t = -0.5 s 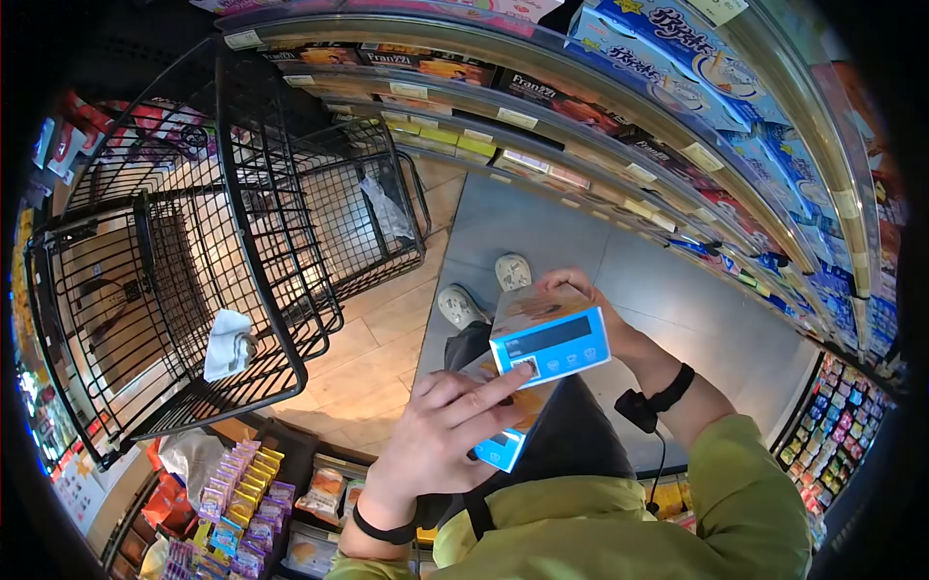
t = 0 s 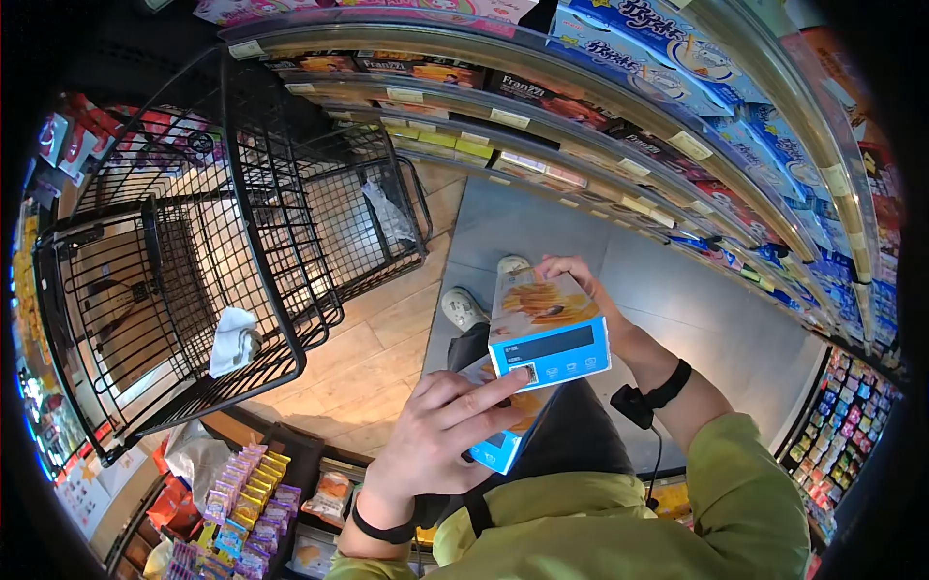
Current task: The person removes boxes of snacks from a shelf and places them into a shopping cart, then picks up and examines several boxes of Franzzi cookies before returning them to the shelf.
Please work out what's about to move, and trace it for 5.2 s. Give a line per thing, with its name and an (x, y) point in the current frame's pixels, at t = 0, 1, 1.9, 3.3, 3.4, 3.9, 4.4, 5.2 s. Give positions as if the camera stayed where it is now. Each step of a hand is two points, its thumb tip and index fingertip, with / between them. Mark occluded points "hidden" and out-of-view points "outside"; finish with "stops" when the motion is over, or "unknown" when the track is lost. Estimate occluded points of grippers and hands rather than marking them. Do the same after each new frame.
blue and white Franzzi cookie box: (547, 326) (501, 306) (494, 319) (485, 125) (487, 126) (481, 123) stops
blue and white Franzzi cookie box: (505, 425) (509, 356) (522, 364) (489, 291) (487, 289) (487, 289) (474, 273) (491, 174)
left hand: (493, 441)/(513, 420) (487, 373)/(465, 336) (479, 370)/(477, 354) (449, 306)/(442, 298) (446, 305)/(440, 295) (447, 306)/(441, 297) (418, 280)/(427, 280) (446, 194)/(432, 186)
right hand: (543, 324)/(550, 279) (546, 314)/(518, 277) (542, 323)/(492, 297) (514, 129)/(516, 115) (518, 127)/(522, 113) (513, 131)/(508, 114) (508, 210)/(514, 211) (544, 178)/(555, 154)

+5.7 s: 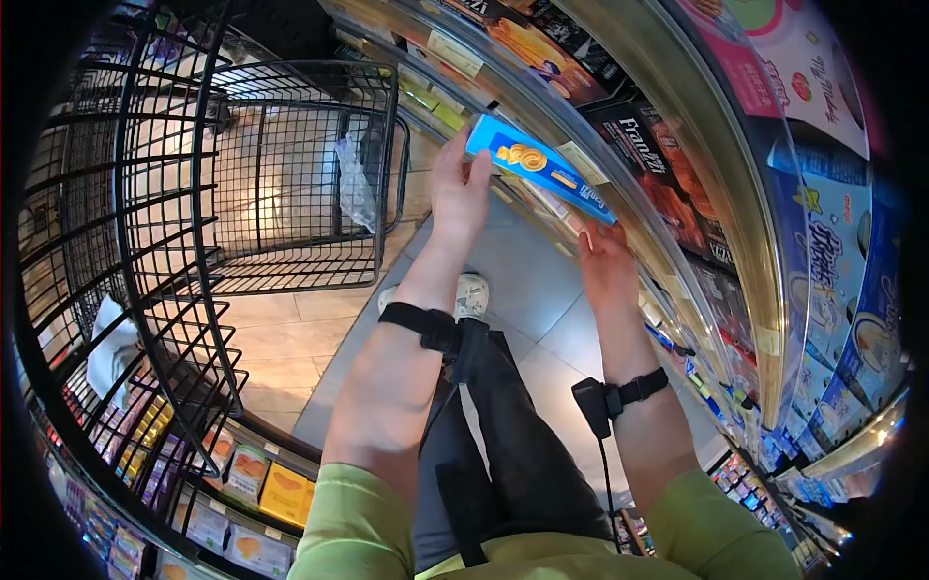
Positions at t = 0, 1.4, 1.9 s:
left hand: (484, 150)/(468, 126) (513, 157)/(506, 111) (489, 250)/(484, 223)
right hand: (598, 236)/(615, 214) (607, 232)/(620, 209) (581, 289)/(588, 264)

